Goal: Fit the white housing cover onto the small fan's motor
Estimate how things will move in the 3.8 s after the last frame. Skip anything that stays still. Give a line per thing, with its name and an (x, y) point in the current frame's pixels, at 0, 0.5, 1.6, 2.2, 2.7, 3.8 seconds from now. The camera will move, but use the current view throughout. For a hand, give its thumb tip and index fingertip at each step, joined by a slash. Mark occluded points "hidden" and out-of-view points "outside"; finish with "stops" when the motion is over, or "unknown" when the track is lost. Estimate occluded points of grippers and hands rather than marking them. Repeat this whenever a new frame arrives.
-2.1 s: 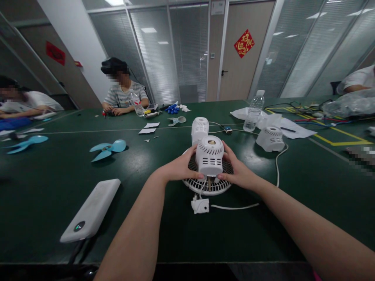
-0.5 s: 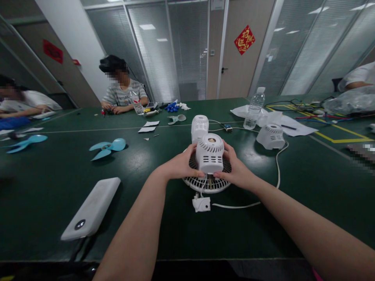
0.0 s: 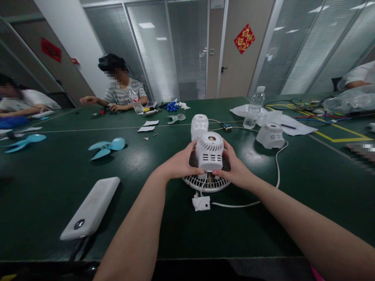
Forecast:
left hand: (203, 173)/(200, 141) (203, 175)/(201, 143) (203, 175)/(201, 146) (204, 176)/(200, 145) (203, 175)/(201, 146) (182, 147)/(185, 149)

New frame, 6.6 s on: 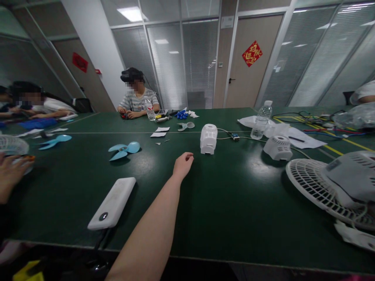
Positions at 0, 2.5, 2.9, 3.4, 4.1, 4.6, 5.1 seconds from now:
small white fan with round grille and motor: (331, 191) hidden (228, 175) (212, 173) (214, 170) stops
white vented motor housing cover: (209, 136) (209, 136) (209, 136) (209, 136) (208, 135) (208, 133) (227, 123)

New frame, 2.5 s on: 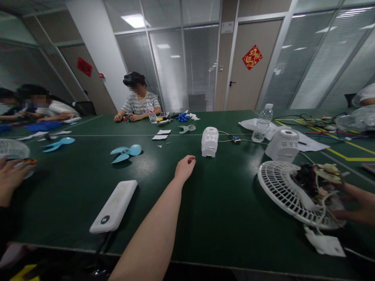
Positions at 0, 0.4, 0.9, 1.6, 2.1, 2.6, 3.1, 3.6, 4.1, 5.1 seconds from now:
small white fan with round grille and motor: hidden (231, 179) (215, 176) (216, 173) (216, 173) (216, 173) (216, 177) (219, 183) stops
white vented motor housing cover: (210, 139) (210, 139) (210, 139) (209, 137) (209, 135) (229, 126) (227, 153) (222, 159) (218, 161) (220, 162)
left hand: (194, 160)/(195, 158) (198, 159)/(199, 156) (198, 158)/(198, 155) (197, 156)/(196, 153) (197, 155)/(197, 154) (197, 155)/(197, 154) (194, 154)/(194, 152) (217, 178)/(213, 146) (214, 182)/(213, 149) (214, 185)/(212, 152)

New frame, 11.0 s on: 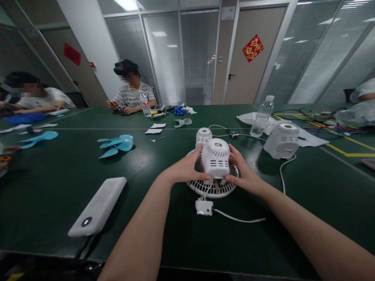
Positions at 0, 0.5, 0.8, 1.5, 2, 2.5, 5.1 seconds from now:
small white fan with round grille and motor: (212, 182) (212, 182) (212, 182) (211, 181) (208, 176) (213, 177) (338, 189)
white vented motor housing cover: (216, 158) (216, 158) (216, 158) (216, 157) (215, 159) (221, 160) (291, 127)
left hand: (209, 178)/(206, 144) (212, 174)/(208, 141) (212, 174)/(208, 142) (211, 176)/(206, 141) (185, 146)/(184, 144) (183, 152)/(184, 150) (186, 155)/(187, 152)
right hand: (224, 177)/(229, 144) (224, 175)/(230, 142) (224, 175)/(228, 143) (219, 183)/(229, 145) (218, 183)/(227, 145) (226, 184)/(229, 150) (340, 119)/(334, 117)

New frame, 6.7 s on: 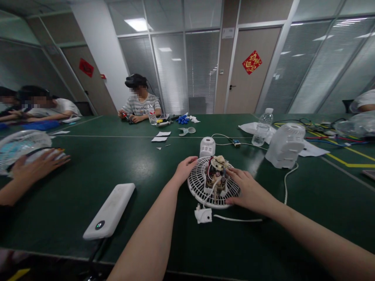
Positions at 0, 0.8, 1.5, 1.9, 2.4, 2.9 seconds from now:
white vented motor housing cover: (207, 147) (206, 146) (231, 149) (222, 160) (218, 162) (216, 165)
left hand: (197, 161)/(198, 158) (199, 160)/(196, 155) (198, 159)/(196, 156) (200, 155)/(199, 147) (215, 180)/(210, 148) (208, 187)/(208, 152)
right hand: (227, 200)/(226, 169) (206, 153)/(208, 137) (236, 160)/(250, 136) (225, 172)/(238, 145) (222, 174)/(234, 149) (219, 181)/(230, 152)

